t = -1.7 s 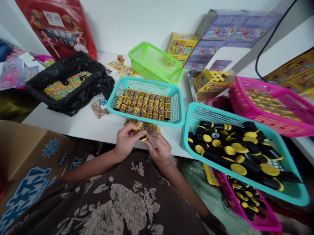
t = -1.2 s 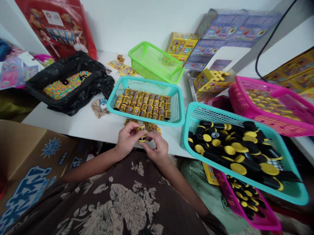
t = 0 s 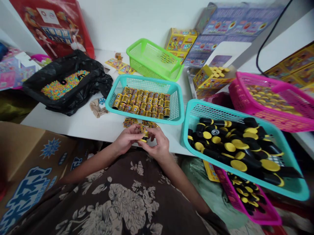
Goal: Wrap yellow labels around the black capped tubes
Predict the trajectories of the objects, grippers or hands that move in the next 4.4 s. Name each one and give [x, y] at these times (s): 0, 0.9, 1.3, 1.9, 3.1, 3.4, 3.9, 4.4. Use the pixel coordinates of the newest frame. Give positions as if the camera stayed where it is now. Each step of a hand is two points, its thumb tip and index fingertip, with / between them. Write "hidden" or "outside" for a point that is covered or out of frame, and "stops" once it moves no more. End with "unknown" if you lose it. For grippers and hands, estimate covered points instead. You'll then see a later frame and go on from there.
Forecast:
black tube with yellow cap: [145, 136] [143, 138] [141, 137] [142, 137] [143, 132] [143, 133] [146, 133] [153, 130]
yellow printed label: [144, 133] [143, 135] [141, 134] [141, 136] [135, 136] [137, 140] [138, 140] [139, 134]
left hand: [145, 135]/[144, 129] [139, 139]/[145, 130] [138, 139]/[145, 131] [142, 136]/[145, 131] [139, 129]/[138, 124] [144, 131]/[143, 132] [144, 129]/[142, 134] [140, 128]/[139, 128]
right hand: [140, 140]/[145, 130] [138, 142]/[145, 135] [136, 142]/[144, 136] [136, 140]/[143, 136] [145, 136]/[146, 130] [145, 137]/[145, 131] [144, 136]/[144, 128] [154, 133]/[156, 127]

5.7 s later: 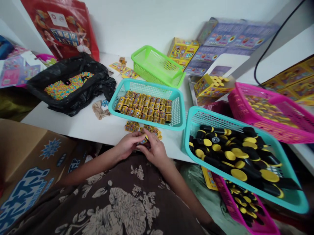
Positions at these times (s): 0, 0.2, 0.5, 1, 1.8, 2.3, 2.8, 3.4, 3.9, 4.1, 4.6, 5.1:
black tube with yellow cap: [145, 140] [147, 140] [146, 137] [145, 140] [146, 140] [146, 140] [143, 141] [148, 134] stops
yellow printed label: [139, 144] [140, 145] [142, 141] [142, 143] [143, 142] [142, 143] [141, 141] [148, 133] stops
left hand: [147, 137]/[146, 138] [147, 138]/[147, 139] [146, 133]/[145, 137] [146, 134]/[142, 135] [144, 132]/[143, 135] [148, 142]/[144, 135] [149, 145]/[145, 139] [143, 131]/[142, 135] [144, 129]/[145, 132] [144, 129]/[145, 133] [145, 131]/[146, 133] [146, 132]/[147, 136]
right hand: [138, 146]/[142, 129] [141, 144]/[143, 130] [146, 138]/[146, 132] [148, 136]/[145, 134] [146, 141]/[147, 137] [144, 145]/[146, 138] [148, 141]/[147, 136] [146, 141]/[149, 131] [146, 138]/[145, 133] [146, 139]/[145, 132] [146, 139]/[148, 131] [146, 139]/[145, 134]

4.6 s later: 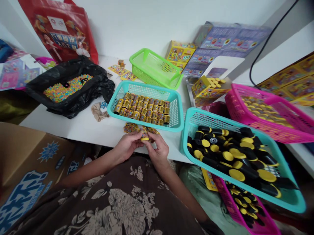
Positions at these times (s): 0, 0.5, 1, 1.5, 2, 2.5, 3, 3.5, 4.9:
black tube with yellow cap: [145, 135] [145, 136] [143, 140] [139, 140] [138, 98] hidden hidden hidden hidden
yellow printed label: [144, 133] [144, 134] [142, 138] [138, 139] [138, 99] hidden hidden hidden hidden
left hand: [143, 132]/[144, 134] [145, 134]/[146, 137] [145, 134]/[144, 138] [145, 144]/[141, 138] [138, 102]/[139, 100] [111, 94]/[111, 97] [109, 111]/[109, 107] [104, 109]/[103, 107] [129, 128]/[125, 131]
right hand: [144, 140]/[146, 133] [145, 140]/[143, 135] [145, 140]/[144, 138] [147, 138]/[146, 139] [150, 136]/[149, 136] [155, 136]/[154, 136] [155, 135]/[154, 136] [156, 135]/[154, 136] [140, 132]/[139, 128]

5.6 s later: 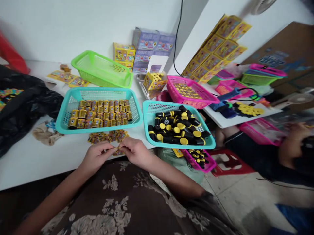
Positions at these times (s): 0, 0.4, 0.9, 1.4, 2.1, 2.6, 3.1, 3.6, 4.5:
black tube with yellow cap: hidden hidden [151, 126] [147, 122] [119, 142] [122, 143] [124, 143] [125, 145] [122, 142]
yellow printed label: [117, 150] [117, 148] [113, 144] [111, 147] [106, 144] [112, 142] [116, 144] [115, 145] [116, 148]
left hand: [116, 150]/[114, 155] [119, 147]/[118, 151] [111, 145]/[112, 148] [110, 149]/[110, 151] [106, 143]/[106, 144] [110, 140]/[109, 143] [119, 142]/[117, 146] [116, 142]/[116, 145] [114, 147]/[117, 146]
right hand: [122, 148]/[120, 150] [158, 127]/[154, 124] [151, 130]/[147, 125] [142, 123]/[148, 117] [121, 137]/[123, 132] [121, 148]/[124, 142] [125, 143]/[125, 151] [124, 147]/[122, 144] [122, 142]/[126, 141]

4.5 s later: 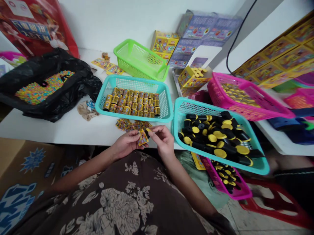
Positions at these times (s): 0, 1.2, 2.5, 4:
yellow printed label: [143, 137] [143, 136] [139, 142] [140, 145]
left hand: [142, 136]/[144, 136] [141, 136]/[142, 136] [140, 143]/[138, 143] [142, 142]/[144, 140]
right hand: [150, 133]/[153, 132] [154, 132]/[157, 126] [150, 135]/[150, 130] [143, 134]/[146, 133]

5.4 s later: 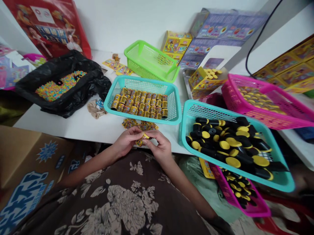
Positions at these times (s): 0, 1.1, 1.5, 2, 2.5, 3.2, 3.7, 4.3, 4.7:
yellow printed label: [140, 141] [142, 135] [144, 135] [142, 132] stops
left hand: [145, 134]/[141, 134] [145, 131]/[141, 132] [143, 130]/[142, 131] [142, 126]/[142, 128] [143, 128]/[144, 130] stops

